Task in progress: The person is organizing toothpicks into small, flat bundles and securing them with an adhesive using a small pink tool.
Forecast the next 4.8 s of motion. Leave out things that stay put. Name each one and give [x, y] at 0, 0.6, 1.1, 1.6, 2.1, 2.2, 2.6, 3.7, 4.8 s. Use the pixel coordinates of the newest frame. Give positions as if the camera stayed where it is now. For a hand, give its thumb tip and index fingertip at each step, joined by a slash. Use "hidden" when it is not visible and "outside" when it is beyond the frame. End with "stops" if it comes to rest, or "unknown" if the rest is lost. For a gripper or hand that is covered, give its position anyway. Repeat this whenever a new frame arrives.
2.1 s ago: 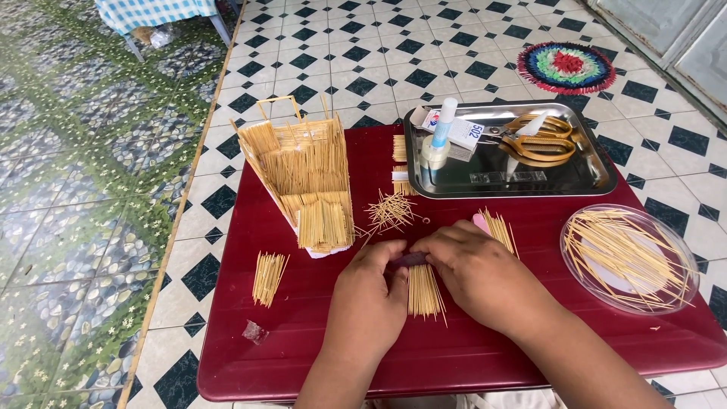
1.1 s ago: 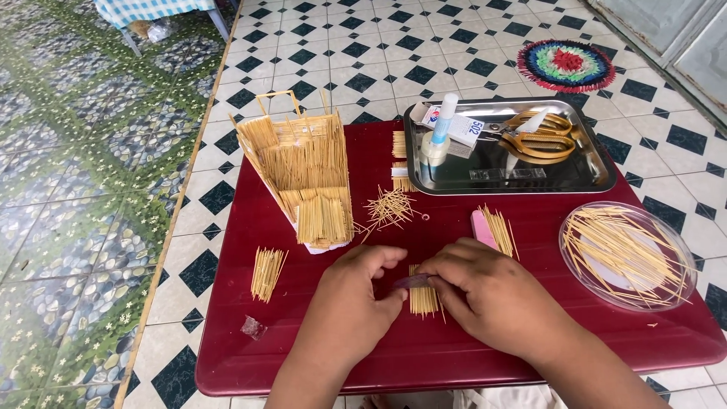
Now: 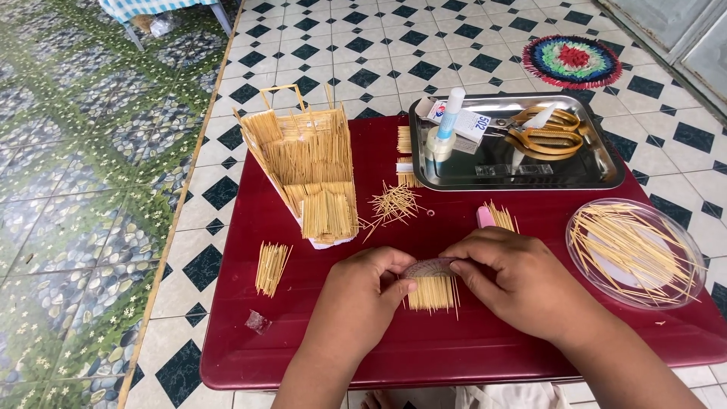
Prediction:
translucent purple protractor: [429, 268] [424, 273] [423, 274] [470, 251] [470, 269] [470, 269] [463, 271] [433, 300] [434, 236]
left hand: [414, 285]/[417, 266] [403, 290]/[407, 264] [406, 294]/[408, 251] [405, 292]/[409, 252] [406, 292]/[410, 253] [407, 292]/[410, 253] [407, 292]/[409, 253] [400, 285]/[406, 255] [400, 284]/[404, 249]
right hand: [451, 270]/[442, 259] [443, 276]/[432, 265] [442, 277]/[431, 265] [489, 265]/[491, 259] [479, 266]/[484, 257] [476, 266]/[481, 255] [480, 271]/[479, 267] [444, 297]/[444, 295] [451, 237]/[451, 227]

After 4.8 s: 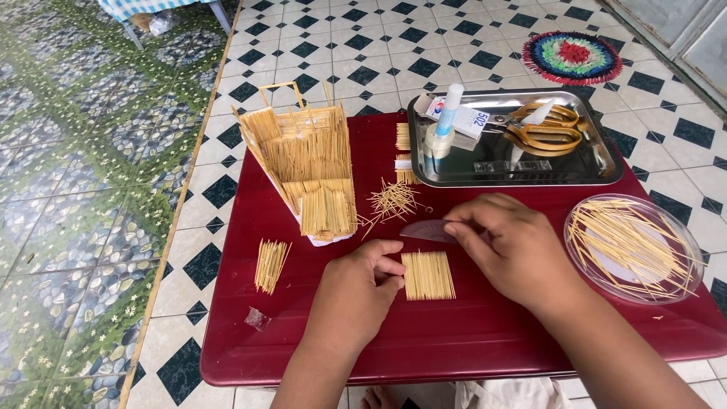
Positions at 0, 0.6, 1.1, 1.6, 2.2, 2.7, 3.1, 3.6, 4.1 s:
translucent purple protractor: [433, 232] [421, 238] [420, 244] [419, 242] [472, 258] [467, 262] stops
left hand: [399, 280]/[403, 245] [400, 282]/[395, 268] [400, 282]/[396, 270] [400, 281]/[397, 272] [401, 281]/[400, 269] [403, 283]/[402, 266] [404, 283]/[403, 265] [411, 279]/[406, 264] [422, 280]/[404, 259]
right hand: [449, 232]/[449, 223] [431, 235]/[429, 226] [430, 239]/[428, 232] [431, 238]/[431, 229] [482, 257]/[489, 232] [473, 261]/[482, 234] stops

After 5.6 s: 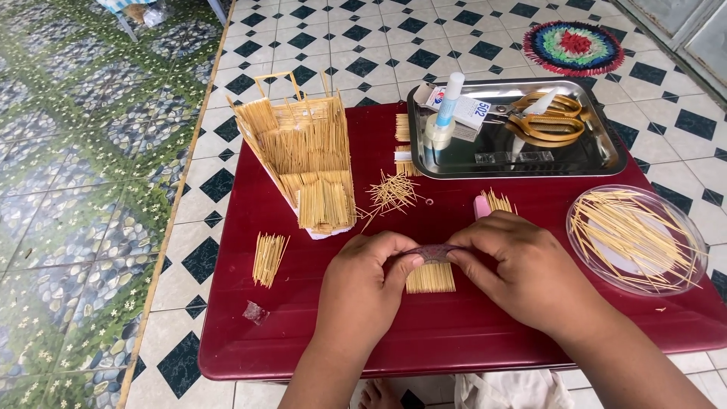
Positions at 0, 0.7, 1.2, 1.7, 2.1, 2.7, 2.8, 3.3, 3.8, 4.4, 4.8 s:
translucent purple protractor: [432, 252] [431, 262] [431, 265] [434, 269] [435, 274] [422, 340] [432, 344] [430, 325] [436, 318] stops
left hand: [418, 258]/[417, 250] [417, 264]/[415, 259] [420, 267]/[418, 261] [421, 272]/[419, 269] [421, 277]/[420, 272] [405, 290]/[405, 297] [396, 282]/[397, 294] [413, 330]/[389, 316] [418, 322]/[387, 315] stops
right hand: [450, 259]/[447, 247] [448, 265]/[447, 255] [451, 270]/[450, 261] [452, 275]/[451, 269] [451, 279]/[456, 278] [451, 351]/[446, 344] [458, 359]/[455, 345] [454, 355]/[450, 332] [462, 347]/[458, 323] stops

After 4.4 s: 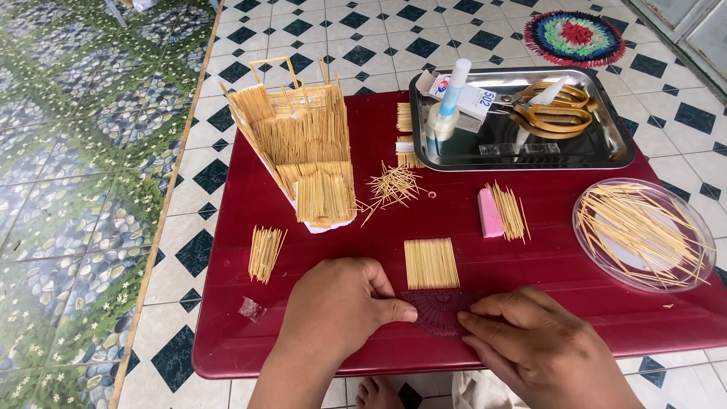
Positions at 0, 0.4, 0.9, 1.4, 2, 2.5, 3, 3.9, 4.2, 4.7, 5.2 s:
translucent purple protractor: [438, 310] [438, 310] [439, 311] [440, 312] [441, 313] [441, 316] [442, 316] [438, 322] [489, 281] [552, 179] [539, 176]
left hand: [420, 315]/[388, 309] [419, 315]/[388, 310] [418, 319]/[393, 301] [419, 315]/[422, 298] [411, 318]/[442, 298] [397, 320]/[455, 301] [397, 319]/[461, 298] [403, 300]/[461, 260] [386, 238]/[396, 214] [379, 238]/[386, 217] [383, 244]/[390, 225]
right hand: [468, 343]/[462, 319] [469, 342]/[461, 318] [468, 342]/[461, 319] [467, 342]/[460, 320] [468, 342]/[461, 322] [468, 344]/[460, 322] [467, 344]/[461, 324] [463, 351]/[458, 333] [529, 295]/[523, 286] [587, 192]/[581, 192] [565, 188]/[564, 187]

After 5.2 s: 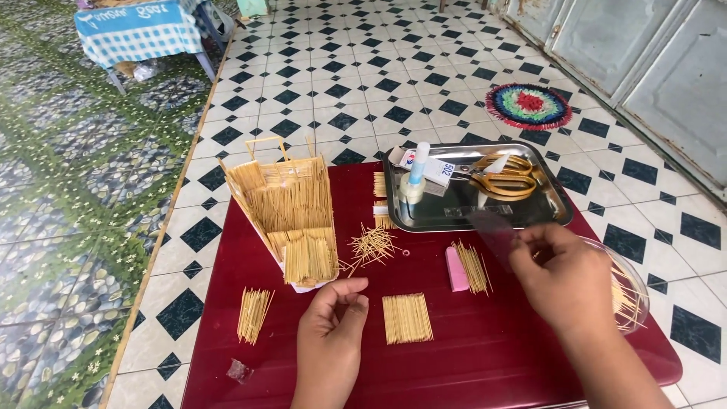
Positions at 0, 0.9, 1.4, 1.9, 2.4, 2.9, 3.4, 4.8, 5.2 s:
translucent purple protractor: [495, 236] [510, 265] [500, 271] [497, 272] [484, 269] [481, 259] [494, 278] stops
small pink block tool: [457, 268] [457, 268] [457, 268] [457, 268] [457, 268] [457, 268] [457, 268] [448, 279] [490, 325]
right hand: [517, 247]/[517, 246] [527, 268]/[528, 255] [515, 271]/[523, 254] [510, 272]/[521, 257] [490, 268]/[494, 255] [448, 292]/[465, 277] [494, 270]/[495, 256] [461, 302]/[463, 273] [500, 336]/[505, 340]

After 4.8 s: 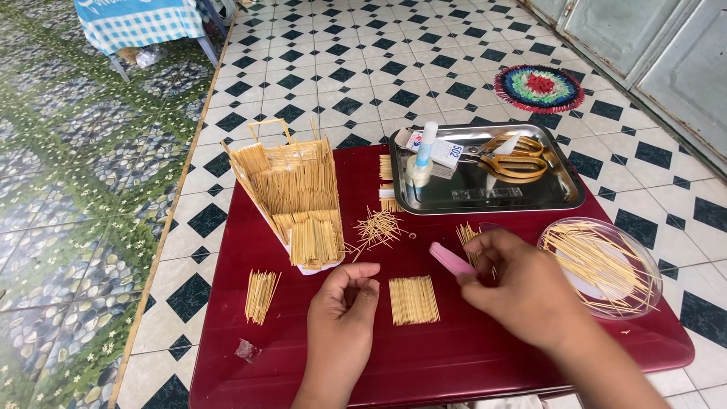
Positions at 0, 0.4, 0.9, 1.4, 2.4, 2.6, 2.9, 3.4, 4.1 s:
small pink block tool: [453, 261] [496, 307] [515, 286] [626, 240] [626, 246] [631, 243] [596, 239] [468, 296] [444, 280]
left hand: [374, 286]/[382, 270] [376, 286]/[383, 270] [372, 285]/[380, 268] [367, 283]/[374, 264] [361, 281]/[368, 262] [362, 282]/[369, 262] [375, 286]/[382, 268] [422, 299]/[424, 299] [412, 295]/[414, 292]
right hand: [467, 283]/[469, 255] [506, 317]/[511, 322] [520, 300]/[517, 287] [609, 237]/[629, 264] [619, 254]/[620, 275] [621, 253]/[628, 270] [563, 249]/[560, 259] [429, 304]/[428, 312] [442, 300]/[433, 293]

